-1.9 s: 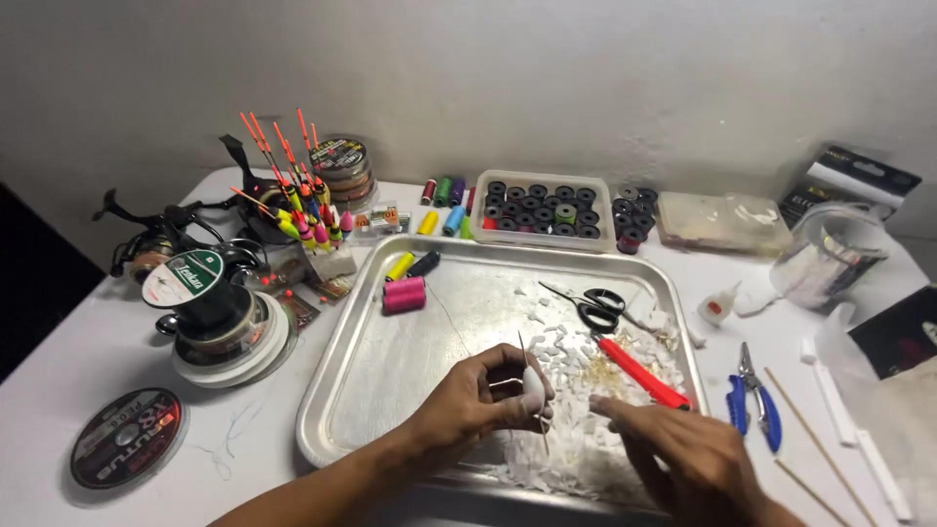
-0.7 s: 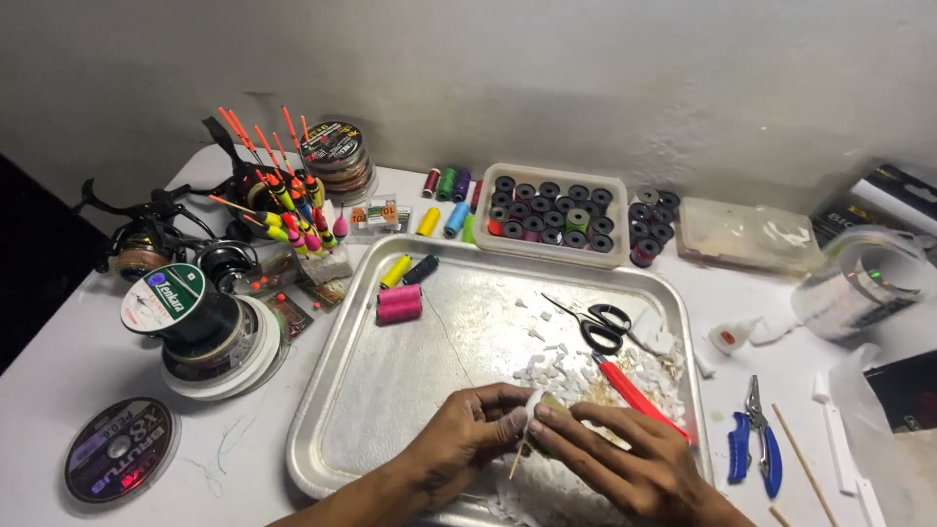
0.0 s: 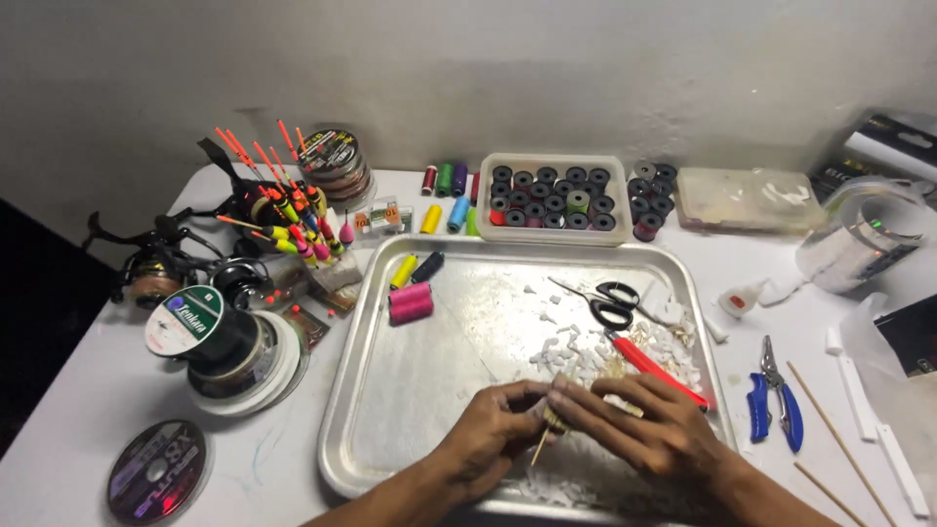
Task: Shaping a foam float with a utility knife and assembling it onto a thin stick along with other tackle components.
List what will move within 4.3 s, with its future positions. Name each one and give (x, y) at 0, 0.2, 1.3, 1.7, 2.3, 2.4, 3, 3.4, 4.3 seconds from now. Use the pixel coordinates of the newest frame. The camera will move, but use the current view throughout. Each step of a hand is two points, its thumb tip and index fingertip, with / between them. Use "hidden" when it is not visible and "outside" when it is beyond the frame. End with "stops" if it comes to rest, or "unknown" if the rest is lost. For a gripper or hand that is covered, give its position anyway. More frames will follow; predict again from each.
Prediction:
left hand: (551, 427)/(564, 396) (554, 408)/(565, 387) (554, 405)/(569, 384) (557, 411)/(573, 382) (560, 405)/(570, 387) (556, 415)/(570, 388) (555, 406)/(567, 382) (556, 406)/(571, 384) (563, 418)/(581, 389)
right hand: (593, 424)/(555, 396) (597, 424)/(560, 396) (588, 414)/(562, 402) (588, 432)/(551, 421) (595, 412)/(572, 388) (589, 438)/(555, 417) (594, 425)/(563, 401) (589, 407)/(565, 405) (593, 438)/(562, 414)

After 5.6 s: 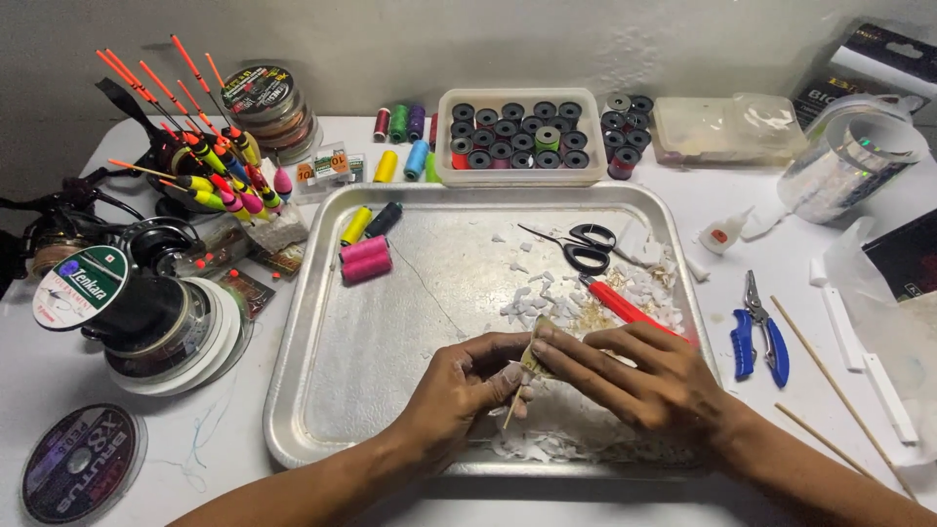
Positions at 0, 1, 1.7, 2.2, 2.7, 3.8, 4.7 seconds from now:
small piece of sandpaper: (536, 356) (528, 388) (524, 402) (538, 344) (534, 360) (529, 383) (541, 347)
left hand: (528, 372)/(544, 339) (532, 377)/(547, 344) (533, 379)/(548, 349) (520, 369)/(540, 336) (528, 371)/(540, 334) (531, 381)/(539, 364) (531, 377)/(538, 357)
right hand: (583, 372)/(539, 343) (566, 394)/(530, 385) (569, 411)/(529, 403) (586, 366)/(545, 337) (579, 379)/(537, 351) (563, 384)/(531, 381) (577, 358)/(544, 341)

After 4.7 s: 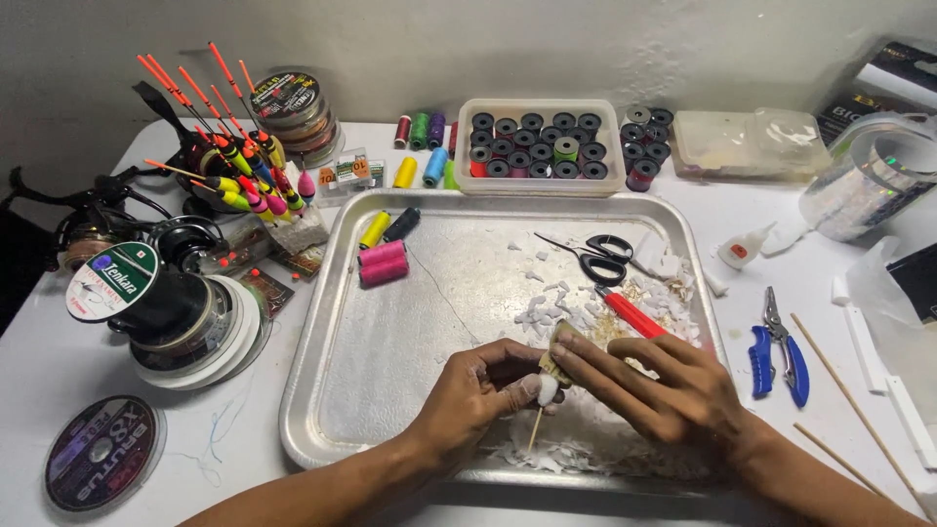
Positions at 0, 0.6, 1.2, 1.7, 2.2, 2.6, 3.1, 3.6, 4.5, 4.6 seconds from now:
white foam float on thin stick: (548, 385) (545, 385) (546, 386) (549, 380) (548, 385) (552, 376) (546, 379) (549, 370) (551, 353) (550, 351)
small piece of sandpaper: (558, 356) (549, 382) (553, 375) (555, 389) (556, 362) (555, 393) (554, 377) (585, 328) stops
left hand: (547, 385)/(553, 366) (544, 387)/(555, 359) (548, 394)/(553, 365) (546, 391)/(555, 360) (542, 383)/(553, 356) (545, 391)/(554, 363) (546, 383)/(557, 354) (549, 382)/(558, 348) (550, 380)/(550, 352) (551, 384)/(548, 343)
right hand: (594, 368)/(561, 350) (587, 406)/(560, 392) (588, 400)/(551, 385) (588, 405)/(552, 402) (597, 389)/(558, 358) (593, 422)/(544, 407) (588, 407)/(547, 392) (613, 355)/(590, 328) (606, 353)/(582, 324) (606, 350)/(582, 323)

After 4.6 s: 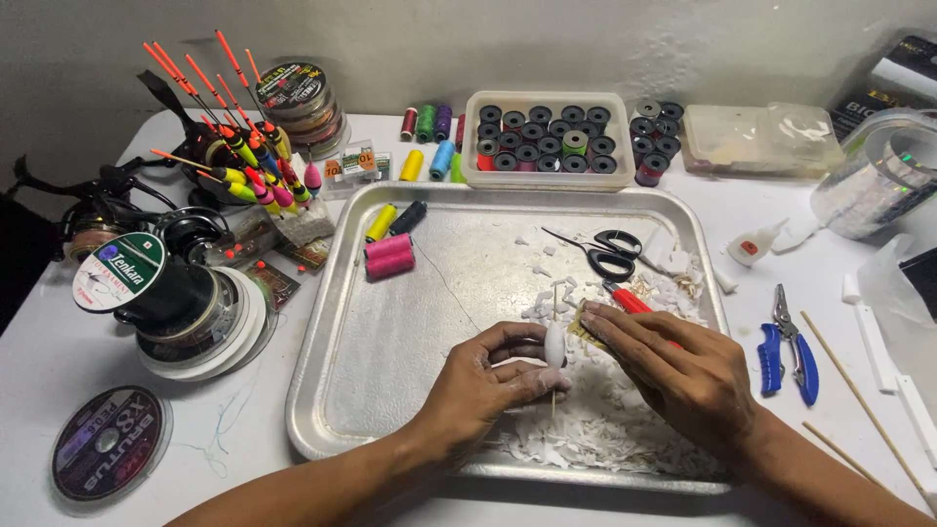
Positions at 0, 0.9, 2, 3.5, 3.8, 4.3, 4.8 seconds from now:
white foam float on thin stick: (555, 346) (555, 371) (531, 310) (468, 237) (472, 246) (476, 246) (459, 233)
small piece of sandpaper: (584, 325) (556, 376) (626, 302) (503, 247) (524, 306) (588, 352) (438, 352)
left hand: (556, 378)/(553, 337) (557, 394)/(559, 341) (511, 335)/(497, 343) (447, 258)/(454, 209) (451, 264)/(462, 221) (460, 272)/(468, 225) (444, 258)/(453, 217)
right hand: (612, 345)/(589, 318) (605, 404)/(558, 374) (662, 325)/(680, 326) (519, 238)/(504, 223) (559, 294)/(533, 283) (614, 352)/(593, 331) (459, 335)/(446, 343)

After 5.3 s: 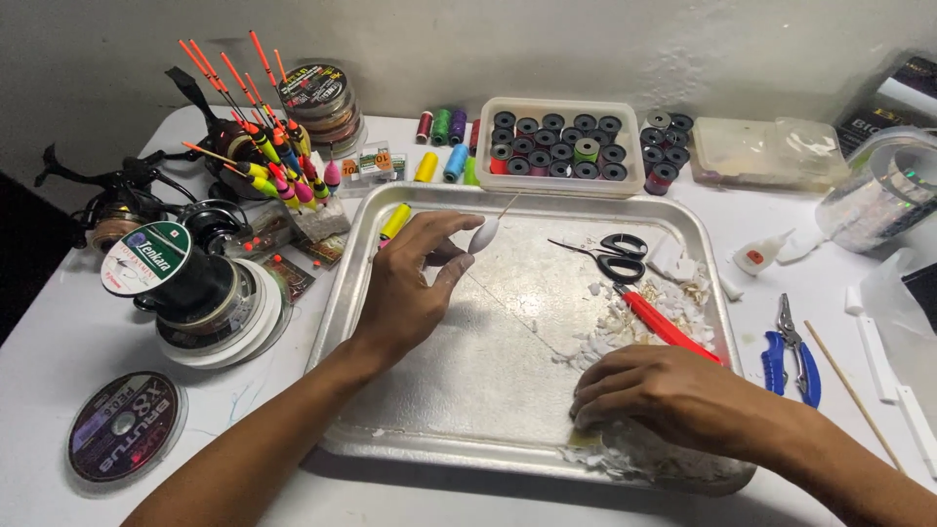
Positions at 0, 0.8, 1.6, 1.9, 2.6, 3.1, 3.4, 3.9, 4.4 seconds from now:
white foam float on thin stick: (483, 234) (471, 249) (472, 221) (502, 227) (491, 223) (489, 225) (490, 225) (504, 225) (509, 218)
small piece of sandpaper: (586, 432) (604, 358) (695, 351) (707, 346) (698, 367) stops
small white glue bottle: (758, 255) (758, 255) (758, 255) (758, 255) (786, 264) (821, 252) (844, 263) (833, 262) (850, 263)
metal tray: (527, 321) (527, 321) (572, 325) (590, 327) (587, 330) (587, 330) (587, 330) (587, 330) (597, 329)
dark thread spool: hidden hidden (493, 251) (508, 256) (518, 254) stops
pink thread spool: hidden (426, 257) (454, 259) (473, 257) (478, 265) stops
pile of white foam shavings: (644, 410) (740, 434) stops
left hand: (466, 257)/(479, 218) (449, 251)/(458, 249) (463, 243)/(467, 225) (486, 244)/(493, 231) (481, 240)/(484, 229) (479, 242)/(484, 231) (478, 243)/(484, 230) (494, 242)/(496, 233) (499, 240)/(504, 225)
right hand: (601, 410)/(579, 425) (620, 353)/(597, 350) (686, 357)/(661, 338) (710, 355)/(677, 336) (824, 280)/(775, 249) (852, 271)/(829, 245) (883, 248)/(862, 263) (840, 264)/(841, 239) (702, 353)/(678, 323)

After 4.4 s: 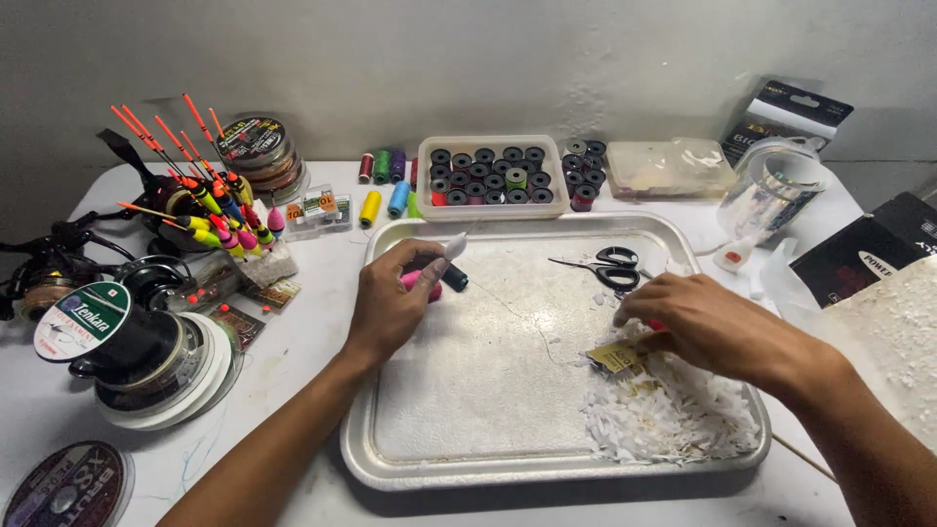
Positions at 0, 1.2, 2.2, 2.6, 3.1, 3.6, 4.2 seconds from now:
white foam float on thin stick: (454, 246) (489, 290) (562, 317) (566, 311) (549, 316) (536, 320) (540, 311)
left hand: (446, 266)/(449, 253) (471, 307)/(472, 302) (508, 362)/(478, 366) (508, 364)/(514, 356) (528, 347)/(528, 314) (530, 345)/(528, 320) (522, 340)/(522, 326)
right hand: (638, 348)/(615, 324) (638, 335)/(606, 343) (603, 325)/(599, 319) (600, 323)/(600, 310) (577, 341)/(572, 340) (557, 352)/(549, 368) (557, 342)/(538, 354)

